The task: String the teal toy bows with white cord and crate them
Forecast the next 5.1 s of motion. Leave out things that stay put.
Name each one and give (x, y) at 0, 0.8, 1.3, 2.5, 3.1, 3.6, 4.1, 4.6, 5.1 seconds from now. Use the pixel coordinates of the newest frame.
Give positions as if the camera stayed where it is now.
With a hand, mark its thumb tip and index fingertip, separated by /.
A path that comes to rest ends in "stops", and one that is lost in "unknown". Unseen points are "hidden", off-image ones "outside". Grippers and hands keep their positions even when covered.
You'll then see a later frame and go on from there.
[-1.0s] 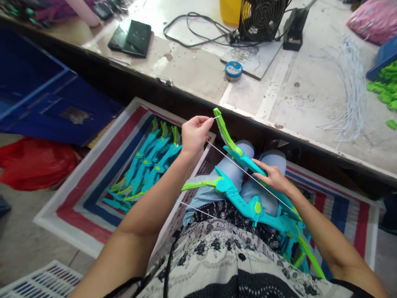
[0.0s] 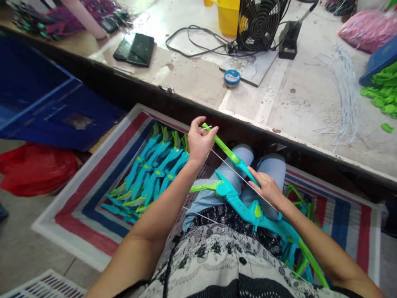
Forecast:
teal and green toy bow: (256, 180) (241, 183) (236, 173) (236, 166) (241, 174) (245, 178) (256, 193) (262, 182) (256, 184)
teal and green toy bow: (257, 214) (257, 214) (257, 214) (257, 214) (257, 214) (257, 214) (258, 217) (260, 210) (247, 193)
white cord: (248, 184) (233, 199) (223, 182) (191, 155) (206, 174) (223, 191) (233, 202) (255, 161) (250, 152)
left hand: (215, 128)/(208, 123) (197, 146)/(194, 141) (195, 140)/(199, 143) (188, 146)/(189, 149) (198, 152)/(199, 154) (198, 158)/(202, 157) (174, 198)/(178, 192) (226, 212)/(236, 210) (233, 190)/(243, 173)
right hand: (249, 182)/(246, 167) (194, 143)/(196, 146) (207, 119)/(206, 124) (192, 146)/(191, 150) (200, 151)/(197, 155) (202, 153)/(200, 155) (246, 188)/(248, 175) (258, 188)/(255, 177) (253, 176)/(250, 171)

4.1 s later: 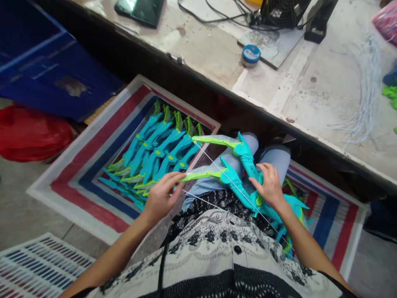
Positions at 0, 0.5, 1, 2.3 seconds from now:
teal and green toy bow: (259, 180) (267, 171) (260, 172) (170, 158)
teal and green toy bow: (257, 203) (261, 201) (256, 186) (169, 166)
white cord: (236, 187) (263, 150) (258, 140) hidden
left hand: (179, 176)/(184, 171) (228, 195)/(238, 194) (236, 175)/(248, 160) (174, 173)/(168, 171)
right hand: (250, 174)/(253, 163) (262, 176)/(260, 166) (258, 164)/(255, 159) (277, 159)/(280, 156)

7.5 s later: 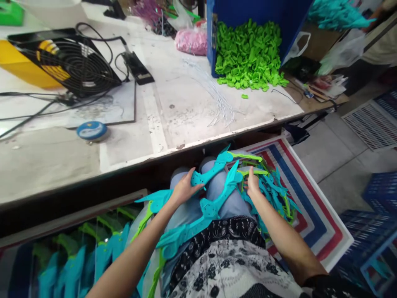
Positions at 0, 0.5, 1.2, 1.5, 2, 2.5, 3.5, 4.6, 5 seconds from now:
teal and green toy bow: (210, 211) (210, 207) (210, 207) (210, 207) (218, 214) (214, 213) stops
small green plastic cap: hidden hidden hidden (249, 112) (244, 123) (206, 185) (204, 178) stops
left hand: (201, 183)/(193, 167) (203, 180)/(197, 167) (209, 181)/(203, 169) (210, 184)/(204, 170) (218, 219)/(221, 204) (211, 189)/(210, 187) (202, 170)/(203, 171) (206, 170)/(205, 168) (200, 177)/(201, 176)
right hand: (253, 164)/(248, 172) (237, 100)/(240, 102) (238, 99)/(238, 94) (242, 110)/(244, 110) (240, 124)/(241, 120) (206, 189)/(205, 180) (204, 176)/(203, 174) (240, 102)/(243, 107) (240, 98)/(242, 101)

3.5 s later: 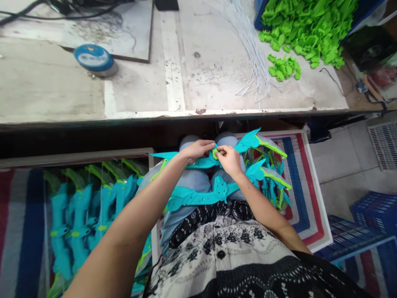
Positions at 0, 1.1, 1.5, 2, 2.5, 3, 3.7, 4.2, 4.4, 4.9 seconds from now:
teal and green toy bow: (220, 190) (220, 190) (220, 190) (219, 188) (220, 187) (222, 184) (225, 184) (224, 184) (223, 183) (221, 185)
small green plastic cap: hidden hidden hidden hidden hidden (293, 64) (228, 184) (226, 183) (224, 186) (221, 185)
left hand: (217, 145)/(217, 146) (221, 147)/(218, 143) (216, 152)/(214, 151) (216, 184)/(214, 179) (219, 189)/(213, 185) (221, 186)/(215, 184) (227, 182)/(224, 179) (228, 178)/(221, 181) (230, 181)/(220, 181) (227, 179)/(218, 181)
right hand: (216, 152)/(216, 149) (280, 75)/(281, 82) (281, 68)/(281, 75) (275, 72)/(278, 73) (277, 69)/(277, 74) (292, 58)/(291, 62) (229, 182)/(229, 183) (226, 181)/(227, 184) (225, 183)/(227, 175) (223, 182)/(222, 180)

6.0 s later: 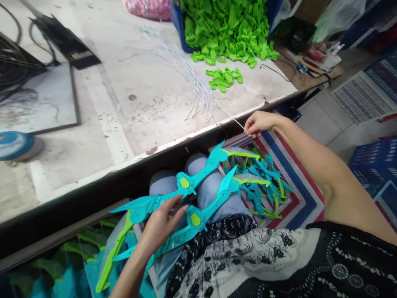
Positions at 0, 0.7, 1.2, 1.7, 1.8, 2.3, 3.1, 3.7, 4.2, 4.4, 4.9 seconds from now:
white cord: (223, 110) (236, 119) (235, 120) (243, 134) (242, 137) (198, 191) (208, 189) stops
white cord: hidden hidden hidden hidden hidden hidden (250, 142) (234, 134) (232, 136) (231, 138) (234, 136)
left hand: (187, 207)/(184, 199) (243, 173)/(241, 176) (256, 166)/(255, 167) (252, 163)/(249, 166) (239, 166)/(237, 172) (136, 231)/(140, 234) (226, 207)/(225, 206) (268, 194)/(268, 194) (271, 194)/(270, 194) (273, 193)/(270, 194) (268, 190)/(270, 192)
right hand: (245, 137)/(246, 131) (263, 162)/(263, 163) (259, 162)/(258, 163) (253, 159)/(253, 152) (253, 158)/(254, 148) (244, 135)/(242, 128) (272, 178)/(272, 177) (272, 190)/(270, 192) (273, 191)/(268, 193) (271, 191)/(266, 192) (269, 189)/(268, 184)

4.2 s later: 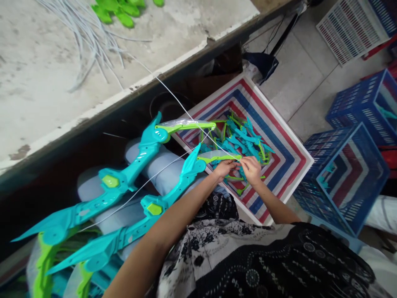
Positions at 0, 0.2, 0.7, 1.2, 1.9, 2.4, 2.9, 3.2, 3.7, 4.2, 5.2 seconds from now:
teal and green toy bow: (155, 212) (155, 212) (155, 212) (151, 211) (163, 200) (152, 211) (151, 215) (151, 215) (159, 220) (172, 213) (159, 218)
white cord: (180, 104) (180, 107) (184, 103) (173, 195) (138, 264) outside outside outside outside outside outside
small green plastic cap: (154, 209) (154, 209) (154, 209) (151, 209) (162, 197) hidden hidden hidden hidden (167, 211) hidden
left hand: (241, 164)/(240, 164) (242, 162)/(241, 163) (238, 160)/(240, 162) (90, 248)/(95, 253) outside outside outside outside outside outside outside
right hand: (241, 161)/(238, 163) (240, 161)/(236, 162) (237, 159)/(237, 153) (237, 157)/(243, 140) (146, 237)/(122, 239) (146, 230)/(139, 217) (142, 231)/(139, 216) (143, 231)/(138, 215) (144, 233)/(129, 215) outside outside

